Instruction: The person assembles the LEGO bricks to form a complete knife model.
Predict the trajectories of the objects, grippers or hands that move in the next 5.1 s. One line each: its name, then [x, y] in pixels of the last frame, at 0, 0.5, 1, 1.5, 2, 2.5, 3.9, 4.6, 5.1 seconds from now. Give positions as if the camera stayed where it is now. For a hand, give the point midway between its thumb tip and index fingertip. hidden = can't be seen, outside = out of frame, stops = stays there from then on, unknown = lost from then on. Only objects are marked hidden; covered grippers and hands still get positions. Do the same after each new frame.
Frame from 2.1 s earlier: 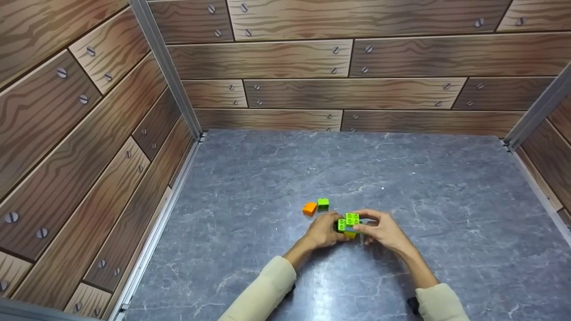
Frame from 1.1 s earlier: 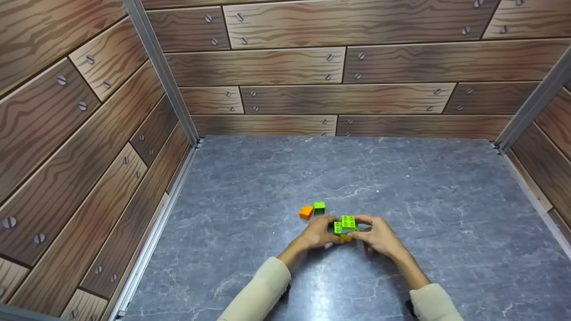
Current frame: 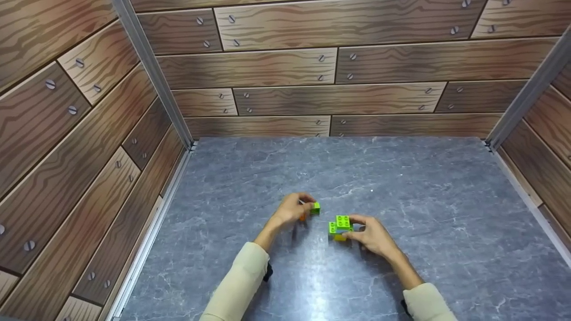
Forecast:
small lime green square LEGO brick: [316, 208] [316, 208] [315, 209] [314, 206] [315, 206] [313, 206] [333, 203] [337, 210] [342, 215]
left hand: [322, 206] [316, 201] [321, 204] [325, 208] [326, 209] [324, 209] [341, 206] [345, 213] [350, 218]

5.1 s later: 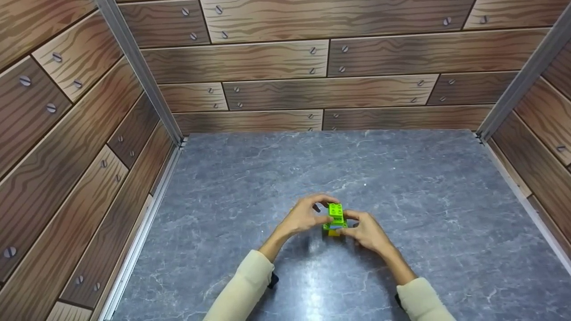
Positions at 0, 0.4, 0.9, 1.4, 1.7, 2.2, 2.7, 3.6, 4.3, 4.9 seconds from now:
left hand: [344, 213] [345, 216] [346, 215] [346, 216] [346, 217] [345, 217] [345, 218] [345, 218] [312, 198] [299, 207]

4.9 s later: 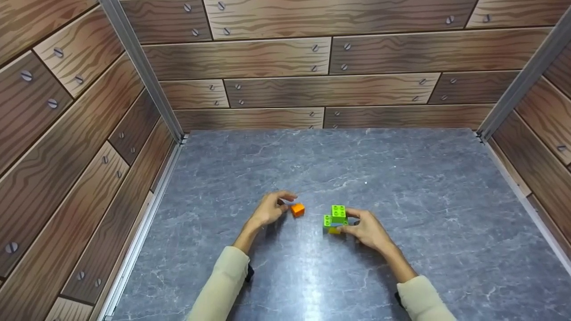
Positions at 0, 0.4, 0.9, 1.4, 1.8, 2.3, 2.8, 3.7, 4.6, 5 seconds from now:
orange curved LEGO brick: [298, 210] [298, 210] [299, 209] [302, 210] [307, 209] [312, 206] [320, 202] [335, 203] [340, 205] [340, 205]
left hand: [299, 205] [300, 208] [306, 213] [309, 214] [315, 213] [320, 211] [329, 206] [344, 206] [349, 210] [349, 211]

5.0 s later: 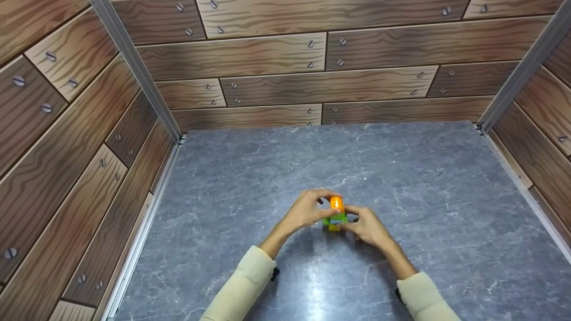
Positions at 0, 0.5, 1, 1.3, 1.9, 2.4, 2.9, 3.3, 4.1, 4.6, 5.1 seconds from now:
small lime green square LEGO brick: [338, 214] [338, 215] [338, 215] [339, 215] [339, 215] [338, 215] [339, 216] [339, 216] [337, 214] [336, 213] [337, 201]
orange curved LEGO brick: [336, 203] [337, 204] [338, 204] [338, 205] [338, 205] [338, 205] [338, 206] [338, 206] [337, 205] [337, 203] [338, 191]
left hand: [348, 207] [348, 208] [348, 209] [349, 209] [349, 211] [348, 211] [347, 212] [348, 212] [341, 210] [338, 220] [337, 215]
right hand: [343, 219] [343, 219] [343, 219] [344, 219] [343, 219] [343, 219] [343, 219] [343, 219] [343, 218] [343, 211] [346, 201]

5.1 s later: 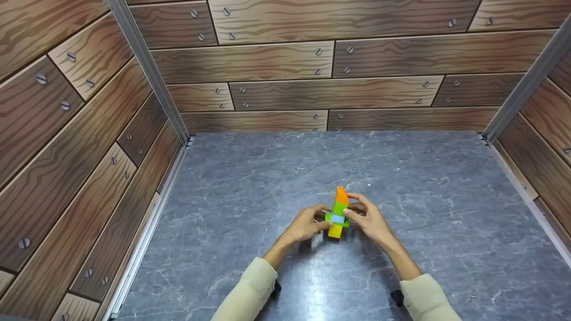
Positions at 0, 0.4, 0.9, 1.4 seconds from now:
right hand: [350, 205] [349, 210] [347, 217] [347, 220]

